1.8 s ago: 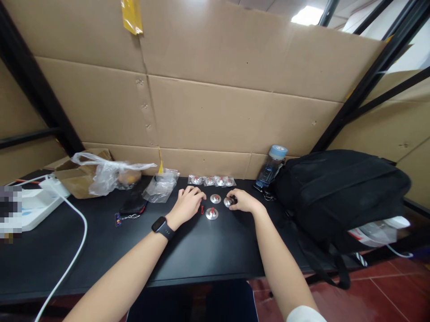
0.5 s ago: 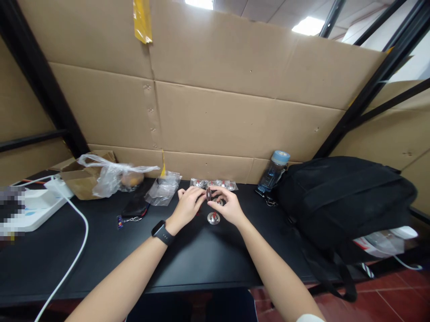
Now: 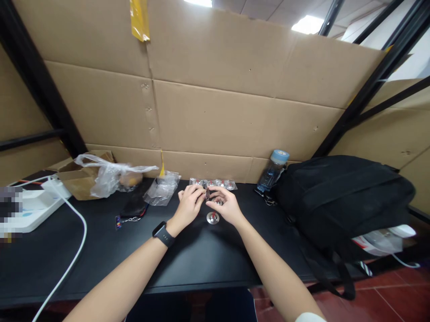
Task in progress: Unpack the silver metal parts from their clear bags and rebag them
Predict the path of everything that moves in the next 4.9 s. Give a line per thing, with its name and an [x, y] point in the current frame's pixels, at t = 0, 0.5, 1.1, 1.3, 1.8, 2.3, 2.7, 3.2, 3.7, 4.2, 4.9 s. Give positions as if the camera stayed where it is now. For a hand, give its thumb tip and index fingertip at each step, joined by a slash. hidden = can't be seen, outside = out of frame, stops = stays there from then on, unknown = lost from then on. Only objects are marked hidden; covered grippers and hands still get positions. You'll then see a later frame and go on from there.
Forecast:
silver metal disc with red loop: [215, 203] [215, 203] [215, 203] [215, 203] [215, 203] [215, 203] [215, 203] [215, 203] [215, 203] [218, 203] [218, 188]
silver metal disc with red loop: [212, 218] [212, 218] [212, 218] [212, 218] [212, 218] [212, 218] [212, 218] [212, 218] [212, 218] [215, 218] [204, 191]
silver metal disc: [208, 195] [207, 196] [207, 196] [208, 196] [210, 205] [206, 208] [205, 210] stops
short red cord loop: [205, 194] [207, 195] [208, 195] [209, 196] [209, 203] [205, 206] [203, 208] [203, 206] hidden hidden hidden
left hand: [204, 195]/[207, 195] [202, 197]/[206, 196] [203, 195]/[207, 196] [204, 196]/[208, 197] [209, 205]/[210, 207] [205, 205]/[208, 208] [205, 206]/[206, 209] [203, 206]/[209, 202] [198, 205]/[204, 201] [215, 217]/[219, 214] [202, 194]/[203, 195]
right hand: [208, 204]/[209, 190] [206, 203]/[208, 193] [209, 199]/[208, 195] [212, 196]/[208, 196] [212, 200]/[210, 203] [223, 206]/[220, 201] [221, 205]/[218, 201] [225, 202]/[218, 198] [220, 202]/[215, 197] [220, 203]/[218, 204] [220, 188]/[220, 190]

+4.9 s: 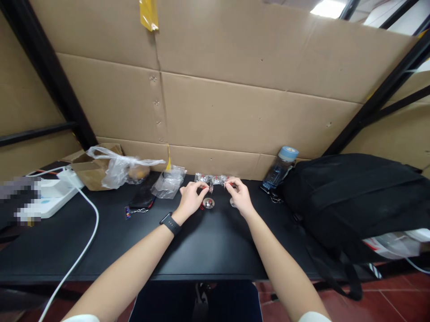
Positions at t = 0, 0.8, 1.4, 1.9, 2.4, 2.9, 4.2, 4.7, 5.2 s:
silver metal disc with red loop: [224, 183] [214, 191] [215, 190] [220, 188] [225, 189] [234, 206] [225, 212] [217, 208] [217, 201]
silver metal disc with red loop: [210, 186] [212, 191] [215, 190] [220, 188] [224, 189] [233, 207] [224, 213] [216, 209] [216, 202]
small clear plastic bag: hidden hidden [171, 181] [171, 176] [213, 214] [220, 214] [217, 206] stops
left hand: [208, 189]/[208, 190] [209, 190]/[211, 190] [184, 176]/[182, 175] [166, 172]/[169, 171] [216, 209]/[212, 206] [213, 219]/[223, 224] [218, 237]/[230, 224] [208, 226]/[220, 223] [206, 214]/[216, 216]
right hand: [227, 184]/[226, 186] [217, 191]/[216, 183] [216, 195]/[215, 184] [220, 192]/[220, 180] [224, 191]/[223, 181] [233, 217]/[228, 206] [229, 216]/[229, 210] [219, 207]/[221, 203] [217, 208]/[220, 202]

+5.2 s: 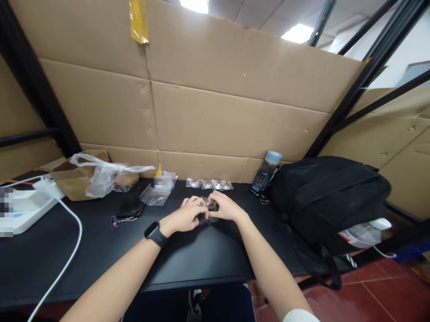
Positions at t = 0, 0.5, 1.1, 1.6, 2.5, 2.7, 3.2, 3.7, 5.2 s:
silver metal disc with red loop: [207, 206] [207, 205] [208, 200] [212, 202] [205, 193] [203, 189] [199, 184] stops
silver metal disc with red loop: [206, 207] [205, 207] [207, 201] [210, 203] [205, 194] [204, 189] [200, 184] hidden hidden
silver metal disc: [198, 208] [198, 208] [198, 208] [198, 208] [198, 208] [198, 208] [196, 209] [207, 203] [207, 203]
silver metal disc: hidden hidden hidden hidden hidden hidden hidden [224, 206] [203, 196]
small clear plastic bag: [205, 210] [208, 211] [208, 201] [211, 202] [205, 194] [204, 189] [198, 184] stops
short red cord loop: hidden hidden hidden hidden hidden hidden hidden [193, 213] [201, 196]
left hand: [197, 220]/[207, 221] [205, 209]/[205, 211] [200, 202]/[201, 195] [204, 205]/[208, 203] [201, 197]/[200, 194] [194, 192]/[195, 187] [196, 208]/[198, 210] [191, 205]/[201, 202] [200, 198]/[202, 198]
right hand: [208, 213]/[211, 207] [217, 221]/[212, 212] [215, 204]/[215, 200] [217, 201]/[212, 200] [206, 200]/[207, 197] [206, 193]/[208, 191] [203, 186]/[206, 182] [228, 212]/[224, 203] [204, 206]/[206, 192]

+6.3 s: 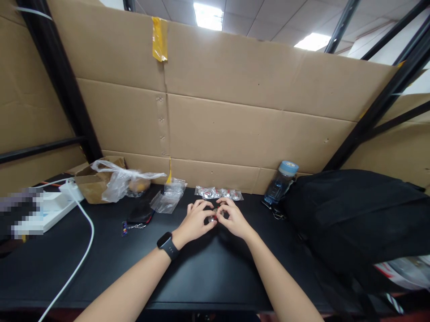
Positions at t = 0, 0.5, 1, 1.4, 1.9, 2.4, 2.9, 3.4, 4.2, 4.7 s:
silver metal disc: hidden [218, 214] [220, 204] [213, 212] [211, 210] [221, 204] [227, 199] [230, 201] [226, 224] [224, 221]
silver metal disc: [214, 217] [210, 211] [209, 206] [211, 211] [210, 210] [220, 204] [227, 199] [229, 201] [225, 225] [223, 222]
small clear plastic bag: [163, 202] [163, 202] [163, 202] [163, 202] [163, 202] [165, 203] [180, 189] [209, 210] [216, 215] [214, 214]
short red cord loop: hidden hidden [222, 203] [219, 207] [215, 211] hidden hidden hidden hidden hidden
short red cord loop: [216, 217] [208, 211] [207, 206] [209, 206] [213, 206] [216, 206] [223, 200] [226, 202] hidden hidden
left hand: [216, 221]/[217, 219] [208, 210]/[211, 212] [207, 207]/[208, 208] [209, 210]/[210, 209] [209, 211]/[210, 210] [157, 197]/[151, 192] [186, 193]/[189, 194] [208, 218]/[211, 223] [211, 232]/[221, 234] [204, 227]/[220, 232]
right hand: [218, 216]/[218, 218] [221, 213]/[216, 210] [222, 203]/[222, 205] [215, 210]/[216, 209] [211, 217]/[211, 204] [219, 210]/[220, 198] [226, 205]/[228, 193] [229, 205]/[229, 194] [224, 233]/[224, 224] [222, 227]/[223, 223]

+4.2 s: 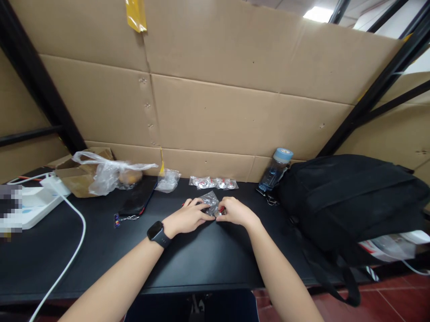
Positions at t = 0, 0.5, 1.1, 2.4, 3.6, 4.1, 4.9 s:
silver metal disc: [220, 212] [218, 209] [212, 209] [211, 201] [209, 204] [208, 201] [216, 184]
silver metal disc: [220, 213] [217, 209] [211, 210] [210, 202] [209, 204] [208, 201] [217, 183]
small clear plastic bag: [210, 203] [208, 202] [208, 203] [211, 206] [209, 204] [208, 201] [215, 184]
left hand: [205, 219]/[215, 221] [199, 215]/[214, 219] [197, 216]/[214, 221] [205, 206]/[205, 207] [203, 202]/[207, 203] [201, 200]/[203, 200] [193, 213]/[196, 213]
right hand: [218, 220]/[219, 212] [216, 215]/[217, 211] [216, 215]/[213, 209] [216, 206]/[216, 205] [215, 202]/[213, 205] [213, 199]/[214, 198] [220, 185]/[221, 181]

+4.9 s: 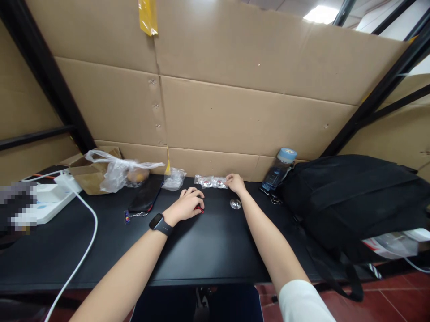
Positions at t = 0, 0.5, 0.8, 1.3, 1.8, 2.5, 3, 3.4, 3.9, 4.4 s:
silver metal disc: [235, 204] [235, 203] [235, 200] [212, 195] [212, 195] [212, 195] [214, 203] [219, 205] stops
silver metal disc: hidden hidden hidden hidden hidden hidden hidden hidden [235, 203] [226, 194]
short red cord loop: [202, 210] [206, 201] [208, 199] [210, 195] [209, 195] [213, 195] [217, 200] [219, 205] stops
left hand: [200, 210]/[202, 211] [207, 201]/[207, 202] [209, 200]/[211, 200] [210, 196]/[211, 196] [210, 196]/[210, 196] [210, 194]/[212, 195] [205, 193]/[210, 186] [201, 209]/[200, 209] [207, 199]/[208, 201] [209, 196]/[209, 197]
right hand: [224, 184]/[226, 180] [235, 210]/[232, 200] [234, 206]/[232, 194] [212, 205]/[214, 190] [213, 205]/[216, 192] [217, 198]/[215, 199] [220, 198]/[218, 199] [226, 205]/[225, 197] [236, 208]/[234, 200] [226, 202]/[225, 193]

